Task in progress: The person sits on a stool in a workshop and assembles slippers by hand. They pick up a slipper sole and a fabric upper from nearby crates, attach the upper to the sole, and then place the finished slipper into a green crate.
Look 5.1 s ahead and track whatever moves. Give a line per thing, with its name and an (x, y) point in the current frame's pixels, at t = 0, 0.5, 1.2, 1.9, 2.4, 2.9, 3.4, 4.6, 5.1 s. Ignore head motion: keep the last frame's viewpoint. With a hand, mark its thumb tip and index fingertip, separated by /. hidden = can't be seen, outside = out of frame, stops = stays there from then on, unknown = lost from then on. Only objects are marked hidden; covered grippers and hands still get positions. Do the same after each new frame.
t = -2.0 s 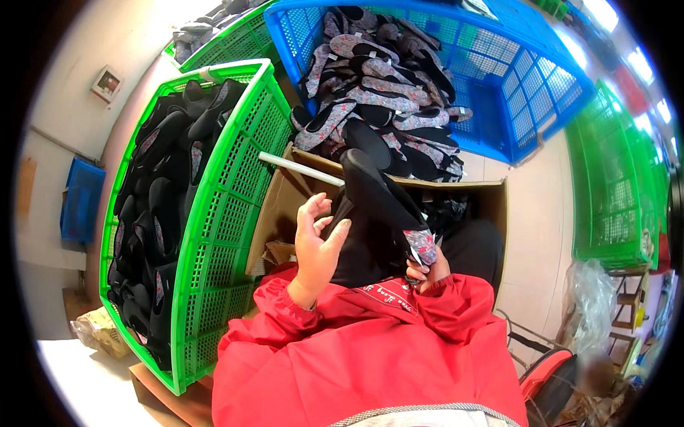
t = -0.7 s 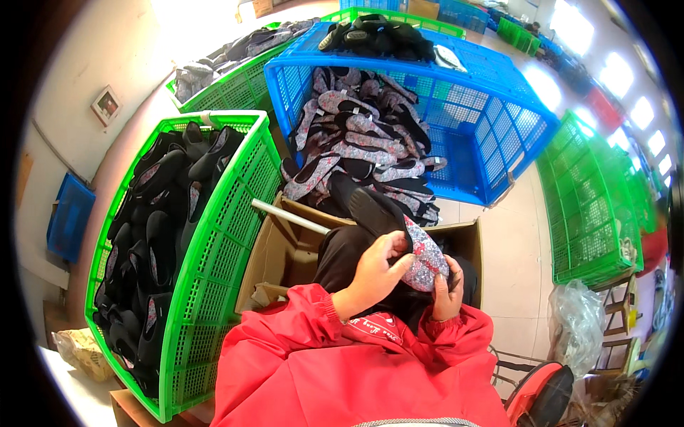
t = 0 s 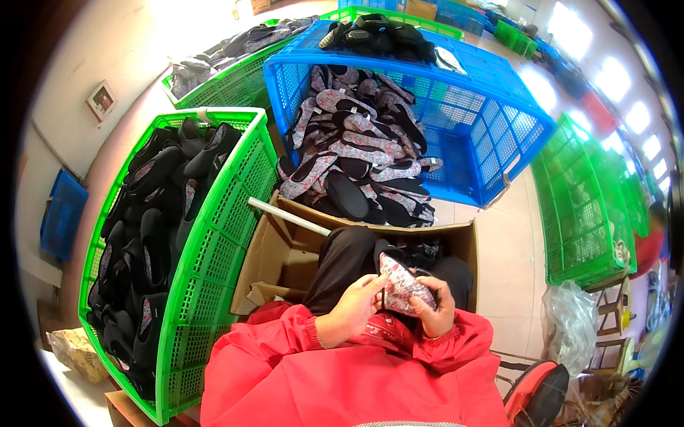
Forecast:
black slipper with floral lining: (402, 284) (374, 285) (356, 270) (352, 269) (348, 270) (342, 267) (338, 268) (350, 270) (341, 264)
small dark thread snips: hidden hidden (374, 249) (369, 239) (372, 244) (371, 258) (367, 271) (379, 267) hidden
left hand: (384, 274)/(390, 278) (356, 272)/(353, 275) (341, 259)/(338, 260) (343, 280)/(343, 280) (351, 287)/(345, 281) (329, 285)/(323, 271) (316, 275)/(319, 259) (343, 287)/(341, 268) (329, 252)/(329, 249)
right hand: (410, 298)/(420, 281) (371, 304)/(373, 287) (356, 258)/(357, 254) (350, 250)/(351, 247) (351, 251)/(353, 248) (352, 258)/(353, 251) (342, 277)/(352, 259) (373, 276)/(380, 269) (356, 279)/(360, 272)

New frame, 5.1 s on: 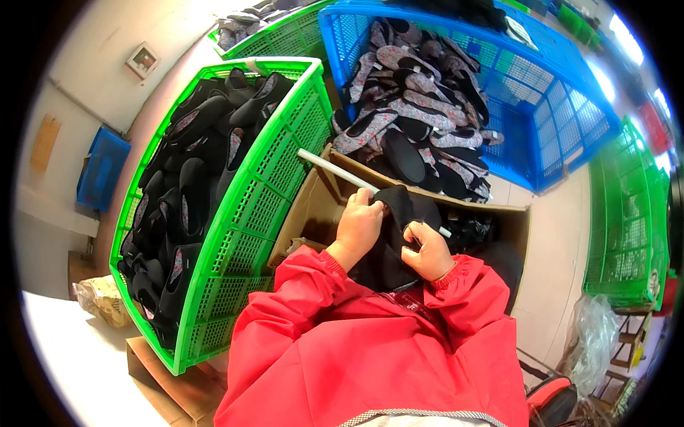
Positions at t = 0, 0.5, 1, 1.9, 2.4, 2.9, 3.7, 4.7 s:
black slipper with floral lining: (392, 230) (399, 212) (392, 228) (380, 249) (385, 249) (394, 238) (395, 229) (169, 232)
left hand: (382, 214)/(381, 211) (385, 204)/(381, 191) (375, 210)/(381, 195) (347, 203)/(345, 186) (347, 197)/(354, 201) (343, 192)/(352, 195) (345, 219)/(347, 204) (212, 204)/(203, 195)
right hand: (406, 248)/(412, 241) (402, 236)/(410, 230) (397, 249)/(405, 243) (425, 250)/(428, 246) (425, 251)/(426, 256) (436, 237)/(432, 245) (447, 235)/(440, 239) (452, 233)/(445, 238)

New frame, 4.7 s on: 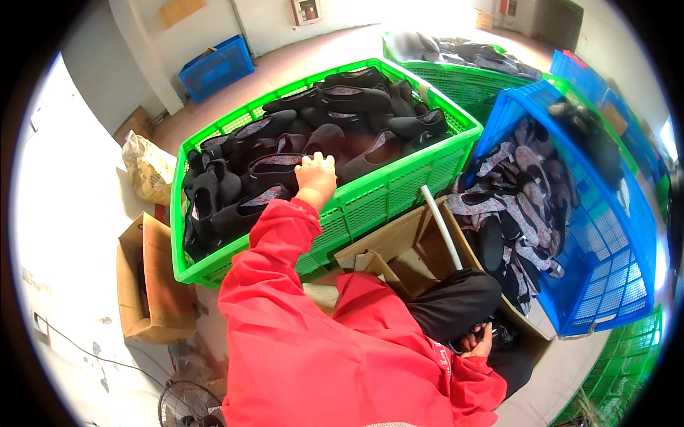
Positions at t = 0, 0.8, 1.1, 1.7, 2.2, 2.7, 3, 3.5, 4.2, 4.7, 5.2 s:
black slipper with floral lining: (276, 170) (253, 130) (249, 163) (293, 147) hidden hidden hidden hidden hidden hidden hidden
black slipper with floral lining and white tag: (476, 203) (476, 203) (476, 203) (476, 203) (476, 203) (476, 203) (475, 202) (496, 213) (474, 330) (469, 331) (466, 330)
small dark thread snips: (478, 334) (479, 335) (479, 337) (478, 334) (475, 333) hidden hidden hidden hidden hidden (484, 355)
left hand: (332, 177)/(329, 164) (294, 143)/(294, 126) (274, 178)/(274, 162) (292, 162)/(291, 152) (439, 214)/(450, 196) (451, 213)/(462, 197) (453, 205)/(458, 196) (472, 212)/(478, 205) (429, 332)/(433, 330) (428, 351)/(430, 345) (446, 360)/(457, 352)
right hand: (492, 324)/(485, 325) (494, 325)/(487, 327) (493, 326)/(486, 329) (482, 326)/(476, 327) (480, 325)/(472, 327) (476, 322)/(470, 321) (465, 324)/(466, 320) (468, 323)/(466, 313) (479, 333)/(477, 322) (485, 351)/(483, 337) (484, 347)/(482, 334)

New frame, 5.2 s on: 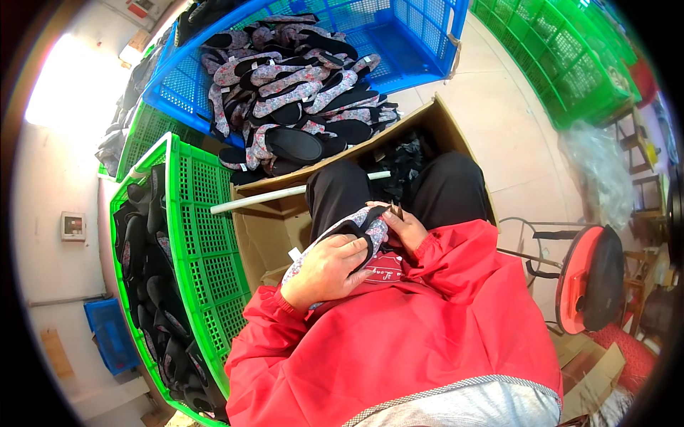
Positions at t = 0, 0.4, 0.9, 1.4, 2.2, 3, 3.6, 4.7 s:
small dark thread snips: (397, 211) (396, 212) (399, 213) (405, 204) (414, 197) (393, 207) (402, 196) (375, 214)
left hand: (367, 275)/(364, 258) (376, 270)/(377, 246) (374, 263)/(375, 244) (367, 259)/(366, 245) (372, 216)/(370, 214) (361, 196)/(355, 198) (365, 208)/(365, 209) (370, 197)/(367, 203)
right hand: (383, 212)/(369, 205) (381, 212)/(370, 203) (385, 219)/(376, 210) (383, 207)/(376, 207) (398, 195)/(383, 192) (370, 220)/(371, 209) (379, 203)/(381, 203) (377, 218)/(378, 221)

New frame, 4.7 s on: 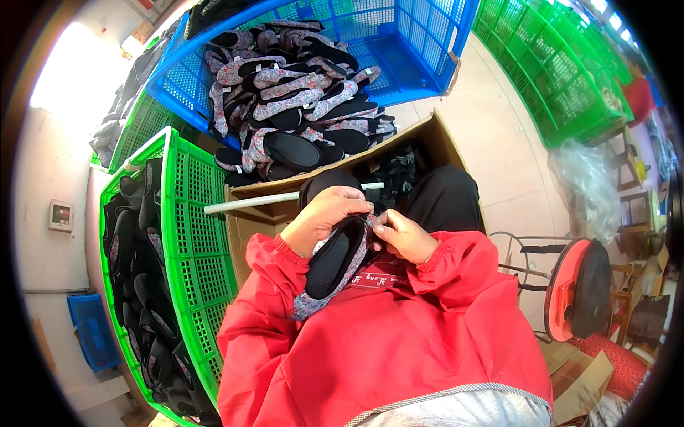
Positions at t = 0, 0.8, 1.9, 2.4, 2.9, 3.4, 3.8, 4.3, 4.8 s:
black slipper with floral lining and white tag: (333, 263) (334, 264) (334, 260) (339, 263) (341, 261) (341, 259) (341, 258) stops
small dark thread snips: (373, 222) (369, 217) (375, 227) (373, 226) (369, 238) (366, 237) (367, 237) (391, 215) (392, 206)
left hand: (370, 205)/(367, 211) (374, 205)/(372, 211) (353, 196)/(359, 196) (356, 235)/(364, 228) (351, 233)/(352, 226) (349, 233)/(351, 226) (349, 232)/(351, 226) (341, 235)/(331, 217) (335, 225)/(326, 222)
right hand: (376, 226)/(376, 229) (374, 222)/(374, 226) (380, 226)/(373, 229) (382, 228)/(376, 232) (372, 246)/(370, 236) (369, 246)/(370, 238) (369, 245)/(371, 238) (395, 215)/(392, 211) (381, 216)/(385, 204)

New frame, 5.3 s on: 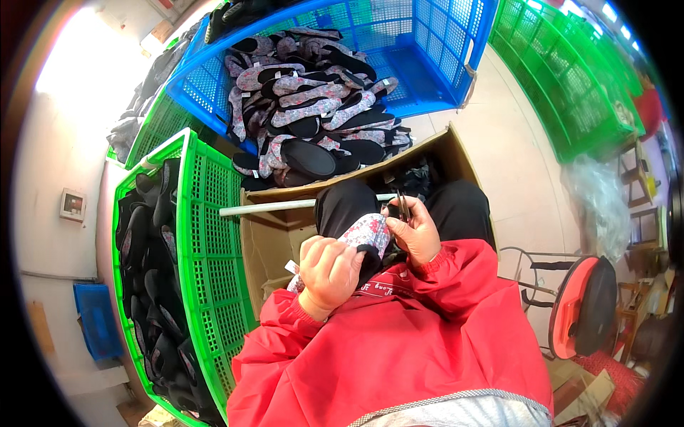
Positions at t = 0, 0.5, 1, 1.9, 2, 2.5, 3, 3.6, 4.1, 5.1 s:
black slipper with floral lining and white tag: (348, 248) (344, 246) (345, 250) (336, 240) (325, 229) (350, 229) (357, 241) (357, 269) (356, 281) (364, 261)
small dark thread snips: (403, 207) (409, 205) (403, 223) (438, 187) (449, 188) (388, 165) (393, 173) (378, 209) (385, 241) (393, 219)
left hand: (360, 252)/(354, 250) (367, 263)/(364, 265) (381, 264)/(381, 265) (341, 247)/(338, 252) (321, 235)/(316, 241) (353, 227)/(346, 233) (344, 207)/(339, 174) (341, 252)/(350, 227) (343, 268)/(357, 261) (350, 219)/(341, 221)
right hand: (389, 220)/(393, 202) (397, 213)/(396, 199) (392, 233)/(394, 226) (421, 193)/(424, 182) (425, 191)/(428, 184) (365, 220)/(367, 161) (376, 203)/(366, 172) (379, 238)/(374, 230) (373, 260)/(365, 254) (380, 224)/(377, 227)

